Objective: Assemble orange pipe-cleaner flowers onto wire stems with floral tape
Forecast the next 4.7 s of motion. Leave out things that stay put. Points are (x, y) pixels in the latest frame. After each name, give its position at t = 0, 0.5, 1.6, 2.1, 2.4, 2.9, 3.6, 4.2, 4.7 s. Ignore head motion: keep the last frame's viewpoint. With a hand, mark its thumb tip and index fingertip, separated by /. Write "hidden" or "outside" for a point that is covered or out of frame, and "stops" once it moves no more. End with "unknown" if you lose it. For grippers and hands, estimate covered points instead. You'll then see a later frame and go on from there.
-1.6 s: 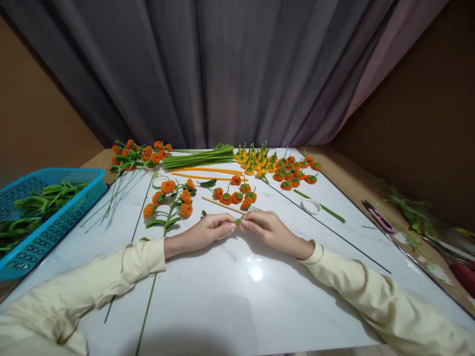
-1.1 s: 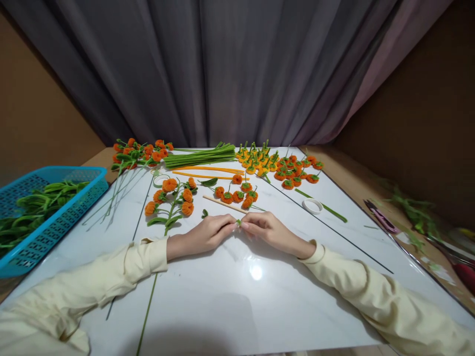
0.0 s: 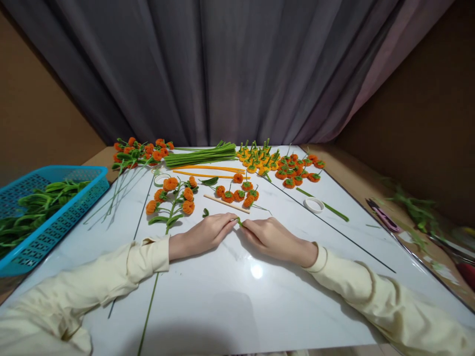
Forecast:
left hand: (234, 224)/(239, 224) (237, 228)/(239, 232) (243, 227)/(240, 236) (236, 226)/(238, 232) (237, 227)/(236, 236) (236, 228)/(238, 235) (237, 231)/(240, 235) (234, 225)/(239, 228) (237, 223)/(240, 228)
right hand: (245, 230)/(250, 238) (253, 224)/(249, 231) (257, 224)/(245, 225) (245, 226)/(243, 232) (249, 227)/(241, 220) (251, 226)/(242, 222) (246, 231)/(251, 240) (242, 236)/(250, 240) (245, 231)/(252, 235)

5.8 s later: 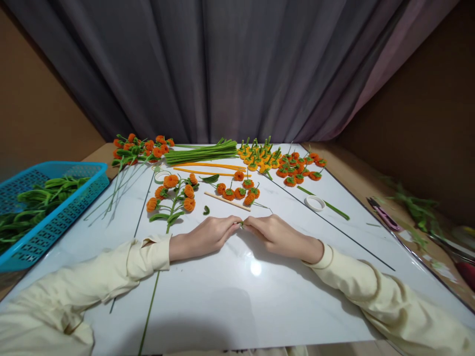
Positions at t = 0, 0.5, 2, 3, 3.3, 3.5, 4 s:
left hand: (237, 227)/(241, 227) (238, 233)/(239, 236) (232, 235)/(237, 241) (237, 218)/(236, 228) (236, 225)/(233, 234) (237, 228)/(234, 236) (240, 220)/(234, 230)

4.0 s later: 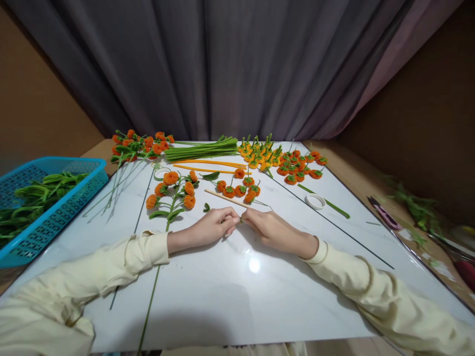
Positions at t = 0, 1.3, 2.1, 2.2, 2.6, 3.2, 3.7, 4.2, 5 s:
right hand: (253, 223)/(247, 228) (254, 218)/(243, 216) (254, 220)/(243, 214) (253, 221)/(243, 215) (251, 222)/(243, 224) (246, 224)/(245, 229) (245, 229)/(247, 233) (244, 226)/(245, 228) (249, 215)/(246, 220)

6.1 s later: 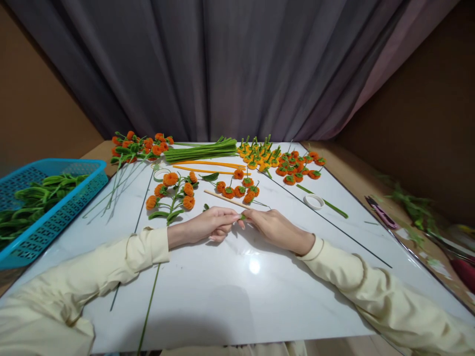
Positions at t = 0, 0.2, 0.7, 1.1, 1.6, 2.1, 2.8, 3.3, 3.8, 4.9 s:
left hand: (241, 216)/(242, 228) (241, 217)/(242, 227) (241, 218)/(239, 227) (237, 225)/(240, 231) (237, 229)/(239, 234) (237, 231)/(234, 237) (237, 225)/(243, 225) (236, 226)/(240, 229) (235, 225)/(238, 230) (244, 219)/(245, 208)
right hand: (251, 221)/(245, 222) (251, 222)/(244, 223) (248, 222)/(242, 224) (245, 222)/(248, 231) (242, 222)/(251, 232) (240, 218)/(250, 231) (244, 218)/(249, 227) (247, 224)/(243, 228) (242, 222)/(242, 228) (268, 207)/(262, 201)

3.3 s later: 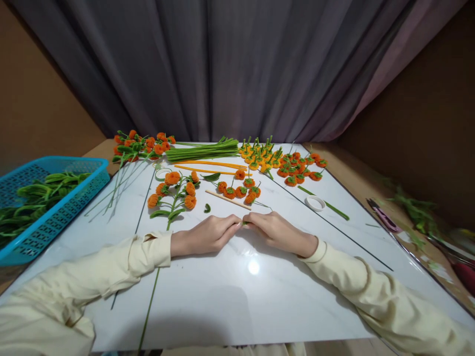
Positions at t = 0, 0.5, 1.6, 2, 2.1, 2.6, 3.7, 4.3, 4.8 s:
short green pipe-cleaner piece: (243, 222) (242, 223) (238, 225) (238, 226) (242, 226) (243, 228) (245, 231) (239, 232) (199, 216)
long light green floral tape strip: hidden hidden hidden hidden hidden (436, 211) hidden (385, 131) (260, 209)
left hand: (238, 227)/(242, 229) (237, 225)/(240, 230) (246, 220)/(247, 209) (247, 214)/(239, 214) (248, 213)/(239, 214) (249, 213)/(242, 215) (250, 216)/(242, 220) (239, 221)/(239, 221) (226, 200)/(227, 210)
right hand: (249, 225)/(245, 228) (244, 223)/(244, 229) (271, 208)/(264, 203) unknown

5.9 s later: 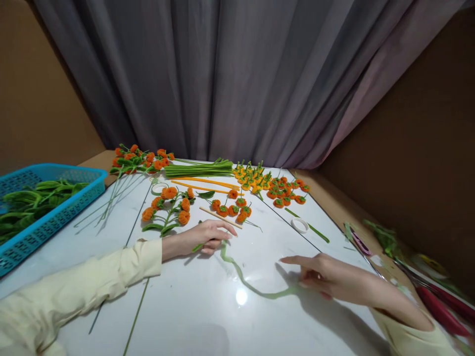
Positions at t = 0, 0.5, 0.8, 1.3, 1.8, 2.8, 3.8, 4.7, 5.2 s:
short green pipe-cleaner piece: (198, 247) (195, 262) (195, 270) (193, 261) (193, 262) (240, 226) (242, 227) (244, 235) (244, 233)
long light green floral tape strip: (256, 290) (243, 271) (268, 264) (287, 275) (283, 306) (281, 308) (282, 308) stops
left hand: (233, 236)/(233, 235) (233, 247)/(237, 245) (235, 260)/(234, 262) (234, 257)/(229, 265) (237, 255)/(227, 267) (234, 226)/(238, 230) (229, 236)/(234, 235) (228, 244)/(236, 241) (230, 244)/(236, 241)
right hand: (302, 281)/(280, 264) (259, 266)/(255, 267) (252, 264)/(257, 262) (273, 263)/(262, 258) (238, 264)/(238, 263) (237, 234)/(231, 237) (238, 233)/(242, 240) (240, 236)/(241, 239) (241, 236)/(240, 238)

